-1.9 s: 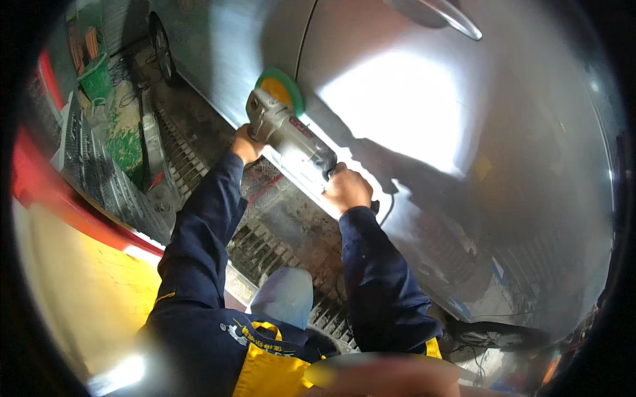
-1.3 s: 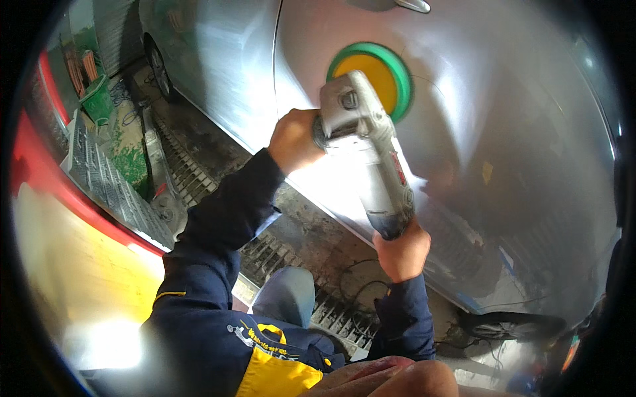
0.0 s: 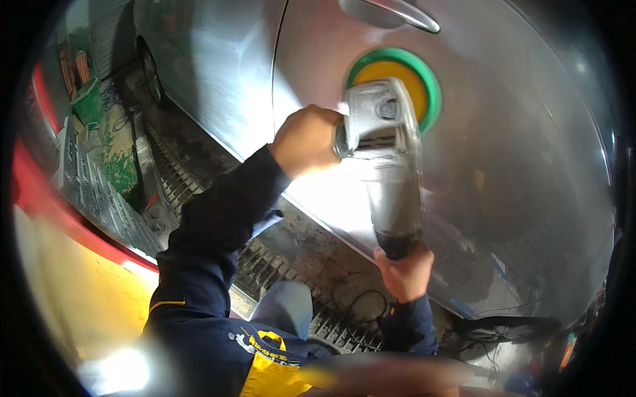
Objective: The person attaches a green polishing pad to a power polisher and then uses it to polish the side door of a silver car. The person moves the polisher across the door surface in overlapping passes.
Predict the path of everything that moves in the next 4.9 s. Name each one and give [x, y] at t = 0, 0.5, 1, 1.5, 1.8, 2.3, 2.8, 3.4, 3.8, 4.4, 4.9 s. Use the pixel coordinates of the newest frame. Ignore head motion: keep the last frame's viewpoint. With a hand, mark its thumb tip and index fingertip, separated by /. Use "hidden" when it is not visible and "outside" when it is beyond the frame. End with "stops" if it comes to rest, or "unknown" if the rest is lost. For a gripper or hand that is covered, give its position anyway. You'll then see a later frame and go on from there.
gray power polisher with green pad: [390, 149] [349, 114] [291, 72] [392, 138] [448, 173] [435, 156] [411, 167] [459, 204] [494, 246] [409, 172] [316, 102]
left hand: [344, 143]/[341, 137] [303, 110]/[302, 100] [258, 77]/[249, 63] [346, 126]/[344, 114] [417, 151]/[414, 149] [392, 137]/[397, 122] [375, 149]/[388, 140] [440, 195]/[430, 183] [476, 231]/[468, 229] [372, 168]/[373, 155] [279, 105]/[277, 94]
right hand: [381, 249]/[394, 234] [355, 214]/[368, 197] [324, 164]/[342, 152] [394, 241]/[409, 225] [423, 270]/[436, 257] [419, 260]/[431, 247] [400, 265]/[416, 248] [426, 288]/[440, 274] [442, 304]/[449, 296] [392, 255]/[402, 247] [345, 192]/[358, 176]

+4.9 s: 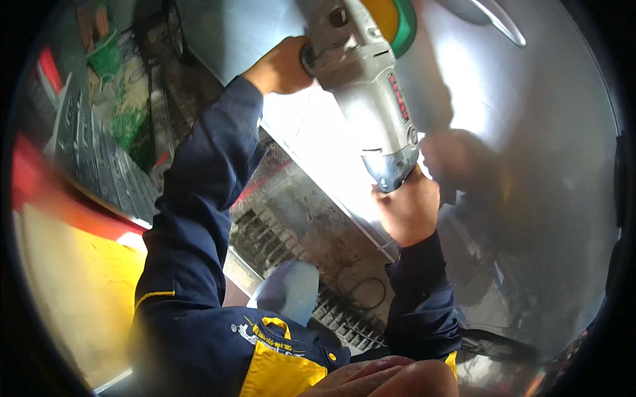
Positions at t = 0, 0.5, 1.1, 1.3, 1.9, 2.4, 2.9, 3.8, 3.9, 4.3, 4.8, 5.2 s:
gray power polisher with green pad: [366, 79] [335, 94] [346, 63] [338, 62] [340, 60] [364, 82] [362, 69] [333, 181] [342, 219] [360, 286] [366, 300] [372, 300]
left hand: [322, 75]/[319, 62] [308, 101]/[302, 81] [313, 69]/[301, 53] [305, 70]/[294, 52] [310, 68]/[297, 51] [331, 90]/[321, 74] [331, 78]/[324, 67] [319, 189]/[312, 186] [327, 220]/[322, 214] [337, 286]/[339, 273] [334, 287]/[337, 280] [342, 294]/[344, 290]
right hand: [381, 185]/[397, 169] [370, 183]/[389, 170] [379, 166]/[395, 155] [372, 160]/[390, 149] [377, 160]/[392, 149] [402, 187]/[416, 179] [404, 175]/[420, 169] [377, 249]/[381, 245] [382, 281]/[391, 275] [376, 336]/[389, 331] [393, 348]/[401, 344] [398, 344]/[405, 340]

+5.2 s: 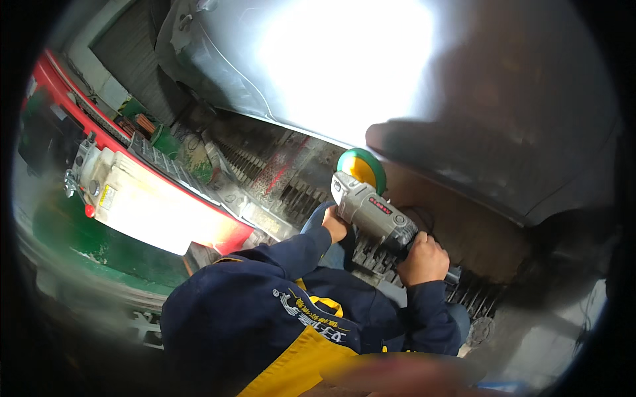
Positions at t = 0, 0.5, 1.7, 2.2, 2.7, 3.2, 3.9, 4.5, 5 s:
gray power polisher with green pad: [368, 205] [347, 112] [236, 61] [230, 46] [262, 89] [231, 30] [293, 96] [331, 73] [282, 49]
left hand: [350, 215]/[353, 211] [308, 130]/[304, 112] [228, 73]/[227, 73] [226, 62]/[226, 62] [263, 96]/[265, 102] [228, 49]/[226, 50] [290, 106]/[290, 103] [297, 94]/[301, 85] [254, 62]/[255, 61]
right hand: [413, 256]/[418, 246] [374, 195]/[393, 170] [267, 87]/[274, 73] [257, 67]/[261, 56] [290, 98]/[296, 91] [258, 53]/[259, 40] [325, 122]/[333, 102] [357, 151]/[374, 124] [312, 112]/[320, 93]

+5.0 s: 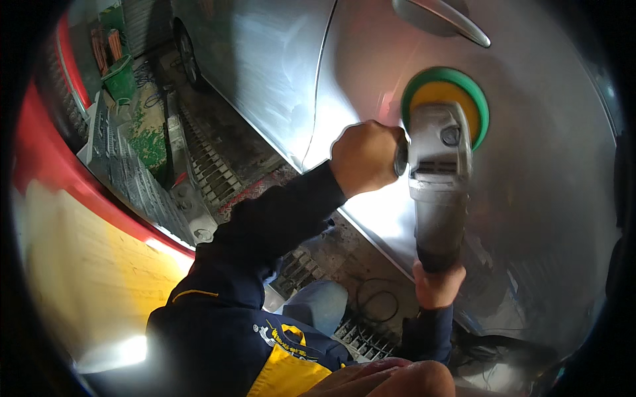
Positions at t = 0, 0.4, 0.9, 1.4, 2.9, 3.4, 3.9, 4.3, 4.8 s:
gray power polisher with green pad: [440, 171] [334, 105] [420, 205] [333, 168] [431, 310] [394, 279] [339, 232] [315, 202] [364, 252]
left hand: [398, 154]/[395, 148] [313, 106]/[304, 99] [389, 199]/[384, 187] [324, 171]/[317, 168] [419, 319]/[420, 311] [377, 285]/[376, 277] [328, 235]/[323, 229] [303, 205]/[299, 199] [346, 256]/[344, 244]
right hand: [423, 259]/[438, 242] [372, 187]/[390, 174] [415, 270]/[433, 255] [377, 223]/[387, 212] [436, 344]/[447, 334] [405, 317]/[422, 305] [358, 281]/[375, 268] [344, 249]/[353, 241] [392, 298]/[402, 283]

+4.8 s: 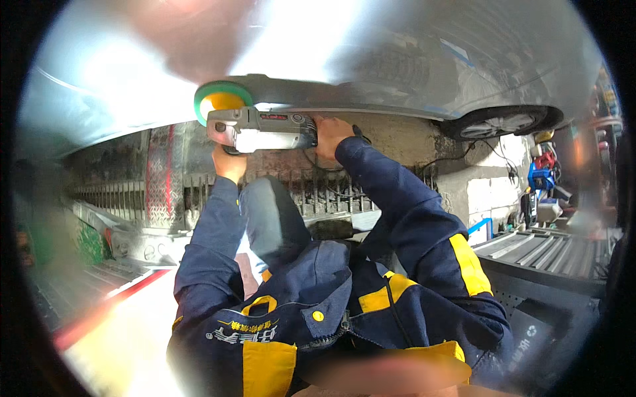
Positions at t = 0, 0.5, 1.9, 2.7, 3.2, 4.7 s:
gray power polisher with green pad: [252, 127] [356, 130] [371, 129] [290, 121] [207, 133] [344, 127]
left hand: [243, 145]/[233, 138] [347, 146]/[343, 136] [364, 141]/[363, 129] [273, 136]/[265, 125] [199, 145]/[189, 142] [326, 142]/[321, 133]
right hand: [319, 143]/[318, 121] [405, 156]/[403, 137] [405, 142]/[413, 124] [338, 138]/[346, 114] [258, 144]/[260, 127] [401, 148]/[402, 137]

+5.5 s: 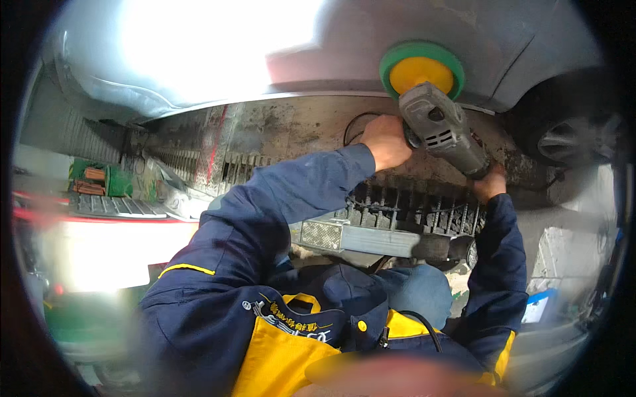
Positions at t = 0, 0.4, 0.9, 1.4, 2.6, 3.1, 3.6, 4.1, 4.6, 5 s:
gray power polisher with green pad: [438, 123] [351, 109] [276, 99] [208, 110] [273, 94] [336, 98] [446, 101] [412, 91] [325, 82] [264, 81]
left hand: [404, 142]/[400, 138] [316, 125]/[313, 119] [246, 123]/[245, 115] [199, 120]/[197, 116] [259, 113]/[258, 103] [314, 119]/[315, 106] [407, 123]/[402, 118] [359, 109]/[360, 100] [277, 105]/[277, 100] [233, 107]/[231, 97]
right hand: [470, 178]/[483, 154] [388, 157]/[398, 135] [311, 141]/[327, 127] [245, 132]/[256, 119] [336, 130]/[344, 112] [398, 152]/[406, 121] [462, 162]/[478, 142] [427, 148]/[435, 129] [356, 132]/[367, 115] [300, 123]/[312, 105]

